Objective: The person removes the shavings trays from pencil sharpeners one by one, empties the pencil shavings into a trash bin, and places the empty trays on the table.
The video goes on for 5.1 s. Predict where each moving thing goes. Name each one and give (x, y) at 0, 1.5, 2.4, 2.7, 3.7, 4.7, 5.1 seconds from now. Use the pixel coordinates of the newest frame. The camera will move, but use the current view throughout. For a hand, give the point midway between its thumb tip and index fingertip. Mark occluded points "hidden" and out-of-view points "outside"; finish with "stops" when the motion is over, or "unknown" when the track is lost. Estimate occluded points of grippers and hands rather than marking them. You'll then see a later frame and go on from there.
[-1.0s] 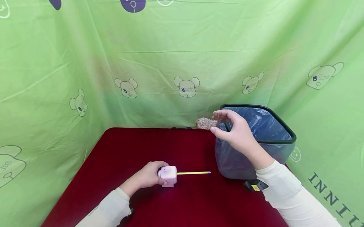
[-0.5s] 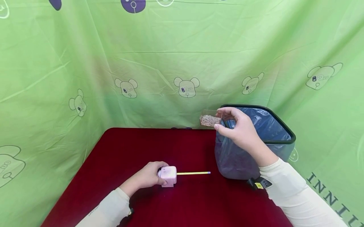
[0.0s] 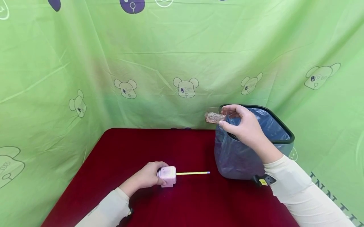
clear plastic shavings tray: (216, 115) (229, 111) (236, 110) (238, 110) (244, 109) stops
right hand: (225, 116) (238, 110) (244, 108) (247, 108) (253, 108) stops

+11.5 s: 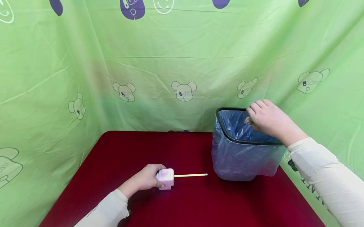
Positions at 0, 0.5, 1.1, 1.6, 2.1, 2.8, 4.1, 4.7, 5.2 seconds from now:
clear plastic shavings tray: (249, 118) (249, 119) (247, 118) (247, 119) hidden hidden hidden (244, 121) (240, 119)
right hand: (256, 118) (255, 118) (253, 118) (251, 117) (250, 116) (246, 117) stops

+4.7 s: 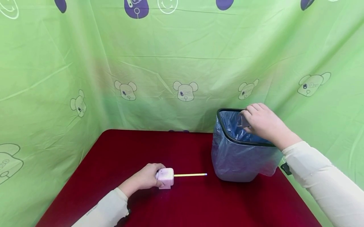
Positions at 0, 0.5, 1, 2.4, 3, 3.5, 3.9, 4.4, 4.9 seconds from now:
clear plastic shavings tray: (245, 122) (241, 120) (241, 117) (236, 113) (231, 114) (225, 115) (222, 115) (217, 118) (211, 122)
right hand: (248, 121) (249, 120) (249, 117) (246, 113) (242, 114) (237, 115) (233, 115) (227, 118) (221, 123)

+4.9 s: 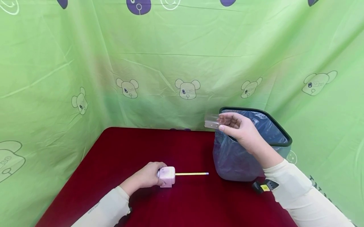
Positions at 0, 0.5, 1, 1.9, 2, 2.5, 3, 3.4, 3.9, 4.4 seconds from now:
clear plastic shavings tray: (213, 121) (208, 125) (203, 130) (198, 138) (198, 139) (195, 144) (194, 149) (194, 152) (192, 156) (192, 162)
right hand: (224, 122) (218, 126) (214, 130) (208, 140) (208, 140) (205, 145) (203, 150) (203, 153) (202, 158) (201, 163)

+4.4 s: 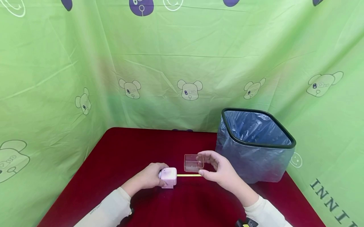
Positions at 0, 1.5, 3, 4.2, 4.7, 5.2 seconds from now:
clear plastic shavings tray: (193, 163) (191, 173) (188, 184) (186, 190) (185, 192) (185, 194)
right hand: (203, 164) (199, 174) (197, 185) (194, 191) (194, 194) (194, 196)

